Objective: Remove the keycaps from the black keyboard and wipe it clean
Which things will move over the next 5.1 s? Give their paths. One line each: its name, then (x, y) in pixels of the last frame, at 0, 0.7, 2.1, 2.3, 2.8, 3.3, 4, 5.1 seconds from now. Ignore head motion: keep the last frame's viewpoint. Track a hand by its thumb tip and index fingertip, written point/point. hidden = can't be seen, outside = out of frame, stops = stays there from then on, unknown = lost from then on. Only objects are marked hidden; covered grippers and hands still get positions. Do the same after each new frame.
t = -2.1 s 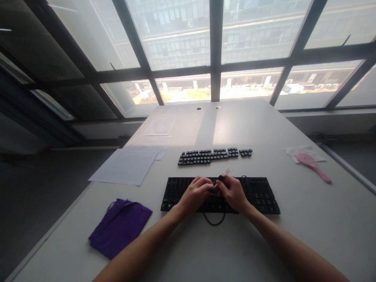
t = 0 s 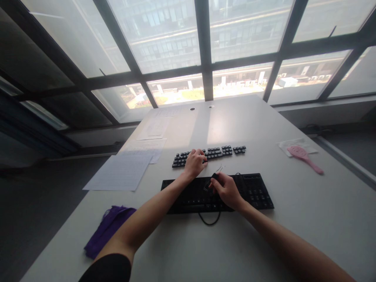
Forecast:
black wire keycap puller: (214, 176) (214, 179) (216, 179) (218, 177) (218, 176) (218, 175) (216, 180) (223, 183)
black keycap: hidden hidden (211, 190) (212, 190) (212, 163) (209, 161) hidden hidden
left hand: (207, 163)/(207, 163) (206, 190)/(209, 191) (209, 193)/(213, 192) (210, 193)/(213, 192) (213, 164)/(213, 164) (210, 162)/(210, 163) (209, 187)/(215, 186) (216, 196)/(217, 191)
right hand: (211, 179)/(213, 183) (214, 182)/(215, 187) (214, 182)/(215, 186) (215, 180)/(215, 185) (216, 179)/(216, 183) (215, 178)/(217, 184) (216, 183)/(218, 187) (220, 187)/(221, 190)

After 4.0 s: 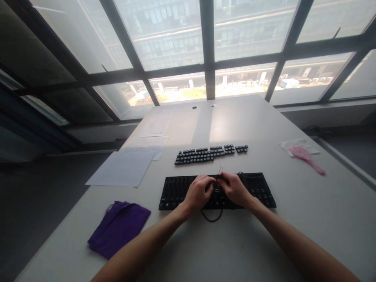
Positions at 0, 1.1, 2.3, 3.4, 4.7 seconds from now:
black wire keycap puller: (219, 177) (225, 180) (229, 174) (234, 177) (235, 183)
black keycap: hidden (220, 192) (216, 159) hidden hidden
left hand: (212, 185)/(217, 184) (218, 194)/(220, 188) (217, 160)/(216, 159) (224, 191)/(228, 188) (229, 197)/(230, 192)
right hand: (219, 180)/(220, 185) (223, 184)/(223, 188) (225, 177)/(226, 182) (233, 179)/(234, 185) (235, 187)/(231, 189)

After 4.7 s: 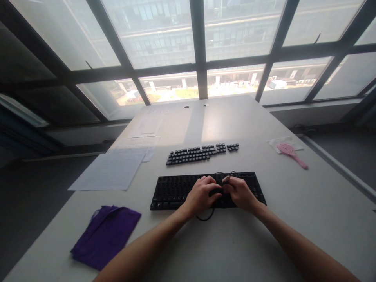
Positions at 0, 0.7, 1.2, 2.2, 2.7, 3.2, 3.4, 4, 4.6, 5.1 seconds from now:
black wire keycap puller: (226, 181) (237, 173) (233, 174) (243, 168) (252, 175) (247, 183) (250, 182) (254, 178) (264, 172) (271, 170)
wide black keycap: hidden (217, 184) (214, 157) stops
black keycap: hidden hidden hidden hidden hidden hidden hidden (248, 186) (242, 165) (233, 151)
left hand: (220, 196)/(221, 190) (216, 191)/(216, 183) (214, 159)/(215, 156) (218, 166)/(221, 166) (238, 183)/(247, 185) (236, 187)/(245, 186) (246, 195)/(248, 191) (245, 190)/(247, 183) (242, 167)/(243, 166) (233, 154)/(233, 154)
right hand: (227, 185)/(223, 187) (235, 173)/(233, 175) (230, 177)/(229, 179) (240, 168)/(238, 175) (251, 179)/(251, 183) (248, 187)/(245, 192) (250, 184)/(246, 188) (252, 181)/(250, 184) (262, 173)/(259, 178) (269, 171)/(265, 176)

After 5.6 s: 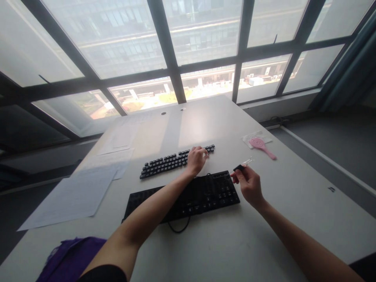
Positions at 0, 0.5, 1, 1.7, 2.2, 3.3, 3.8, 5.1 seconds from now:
black wire keycap puller: (239, 168) (228, 176) (223, 183) (228, 177) (231, 175) (238, 169) (238, 168) (229, 179)
black keycap: hidden hidden hidden (224, 188) (225, 186) (212, 153) (212, 152) hidden
left hand: (208, 155)/(208, 155) (217, 185)/(223, 185) (214, 189)/(222, 189) (224, 191)/(225, 187) (223, 189)/(226, 188) (213, 155)/(213, 155) (213, 155)/(213, 154) (221, 185)/(225, 184)
right hand: (236, 170)/(235, 176) (228, 180)/(226, 183) (224, 187)/(223, 193) (227, 180)/(226, 183) (228, 176)/(229, 183) (235, 170)/(235, 176) (235, 170)/(235, 175) (230, 183)/(229, 188)

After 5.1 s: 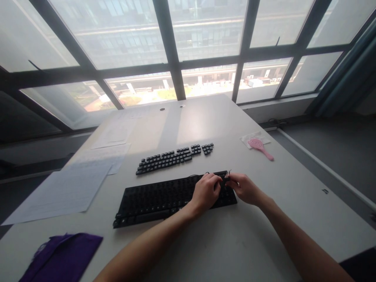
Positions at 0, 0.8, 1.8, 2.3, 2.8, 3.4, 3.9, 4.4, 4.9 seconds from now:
black wire keycap puller: (227, 179) (229, 176) (229, 177) (232, 172) (233, 171) (239, 166) stops
black keycap: hidden hidden hidden (226, 185) (227, 183) (215, 155) (214, 152) (214, 151) hidden
left hand: (218, 184)/(223, 183) (226, 191)/(226, 187) (226, 190)/(225, 186) (226, 188)/(225, 183) (225, 185)/(227, 183) (216, 156)/(216, 158) (216, 153)/(215, 155) stops
right hand: (228, 182)/(227, 187) (229, 180)/(228, 183) (229, 180)/(228, 184) (229, 175)/(230, 180) (230, 173)/(231, 179) (238, 167)/(237, 173) stops

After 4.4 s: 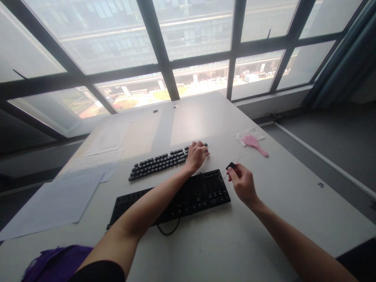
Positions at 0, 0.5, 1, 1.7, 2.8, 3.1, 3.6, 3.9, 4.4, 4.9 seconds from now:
black wire keycap puller: (231, 166) (230, 166) (229, 167) (231, 165) (227, 169) (227, 169) (225, 181) (230, 176) (228, 176) (223, 182)
left hand: (208, 153)/(208, 153) (208, 154)/(209, 153) (208, 152)/(208, 152) (202, 147)/(202, 146) (214, 190)/(219, 191) (215, 190)/(219, 192) (215, 190)/(219, 192) (215, 191)/(219, 192) (215, 190)/(219, 191) (222, 195)/(221, 182)
right hand: (228, 167)/(229, 174) (228, 167)/(228, 173) (227, 168)/(227, 174) (229, 167)/(229, 172) (224, 170)/(226, 174) (224, 170)/(227, 175) (223, 184)/(226, 188) (226, 179)/(228, 183) (223, 180)/(224, 182) (223, 184)/(221, 190)

